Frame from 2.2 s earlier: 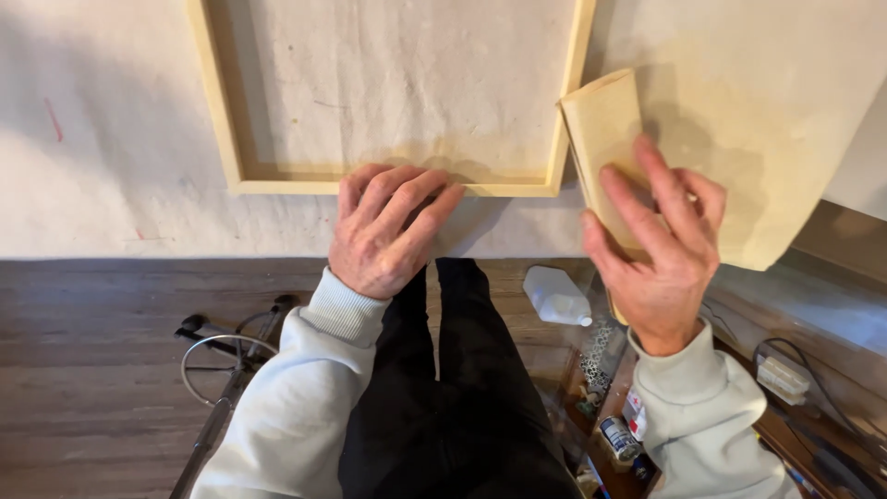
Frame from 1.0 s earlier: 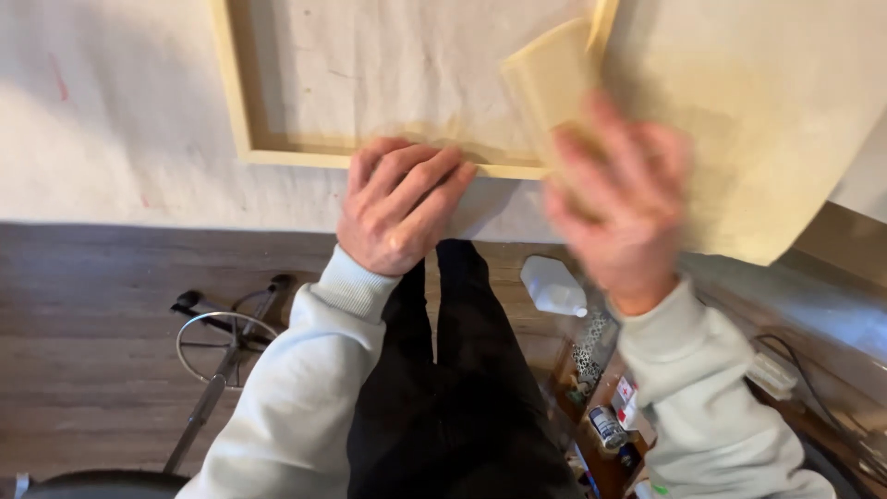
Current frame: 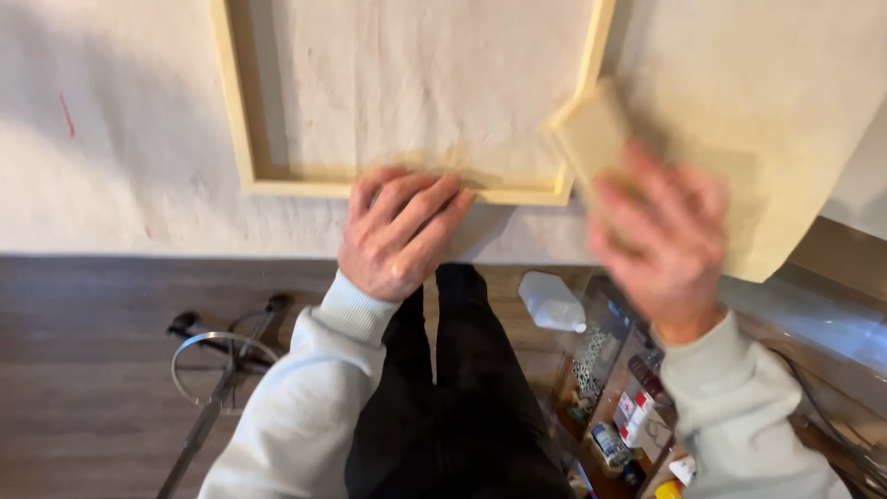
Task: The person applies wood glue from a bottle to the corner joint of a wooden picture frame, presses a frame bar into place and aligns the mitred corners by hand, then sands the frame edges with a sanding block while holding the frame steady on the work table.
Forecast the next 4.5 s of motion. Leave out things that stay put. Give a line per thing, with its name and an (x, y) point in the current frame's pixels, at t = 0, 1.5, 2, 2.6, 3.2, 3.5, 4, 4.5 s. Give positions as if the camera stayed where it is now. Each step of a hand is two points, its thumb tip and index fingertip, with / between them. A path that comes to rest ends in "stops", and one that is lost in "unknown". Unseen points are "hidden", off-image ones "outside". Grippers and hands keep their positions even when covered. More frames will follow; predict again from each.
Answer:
light wooden picture frame: (413, 64) (409, 67) (421, 60) (407, 62) (394, 52) (394, 39) (400, 39) (411, 44)
sanding block wrapped in yellow sandpaper: (624, 194) (553, 204) (590, 174) (545, 215) (571, 250) (597, 247) (563, 259) (554, 236)
left hand: (446, 214)/(463, 188) (447, 219)/(464, 191) (449, 215)/(469, 189) (444, 220)/(464, 192) (441, 230)/(457, 206) (439, 237)/(454, 219) (440, 238)/(457, 214) (442, 241)/(460, 213)
right hand: (587, 218)/(587, 184) (545, 235)/(549, 198) (562, 222)/(559, 184) (547, 245)/(544, 212) (571, 264)/(565, 235) (579, 271)/(572, 249) (557, 274)/(554, 265) (541, 258)/(545, 229)

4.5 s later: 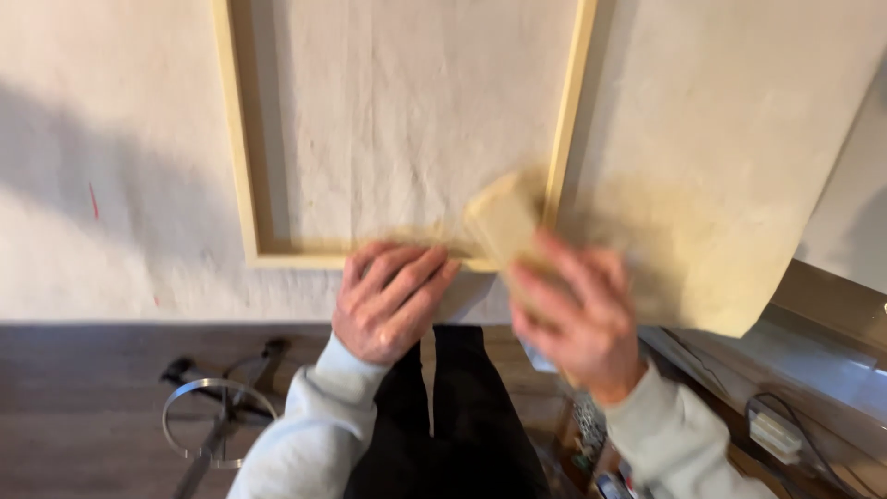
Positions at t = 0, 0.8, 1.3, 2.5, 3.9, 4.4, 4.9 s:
light wooden picture frame: (405, 104) (405, 103) (407, 103) (387, 103) (386, 124) (420, 124) (377, 124)
sanding block wrapped in yellow sandpaper: (541, 274) (544, 256) (594, 257) (542, 256) (683, 402) (699, 371) (659, 324)
left hand: (434, 281)/(451, 256) (437, 282)/(454, 257) (436, 280)/(453, 257) (431, 271)/(444, 256) (530, 328)/(538, 286) (558, 159)/(564, 95) (421, 270)/(447, 238)
right hand: (529, 295)/(531, 269) (536, 292)/(533, 280) (551, 285)/(544, 265) (527, 287)/(525, 274) (663, 408)/(695, 376) (717, 381)/(719, 341) (700, 333)/(670, 267)

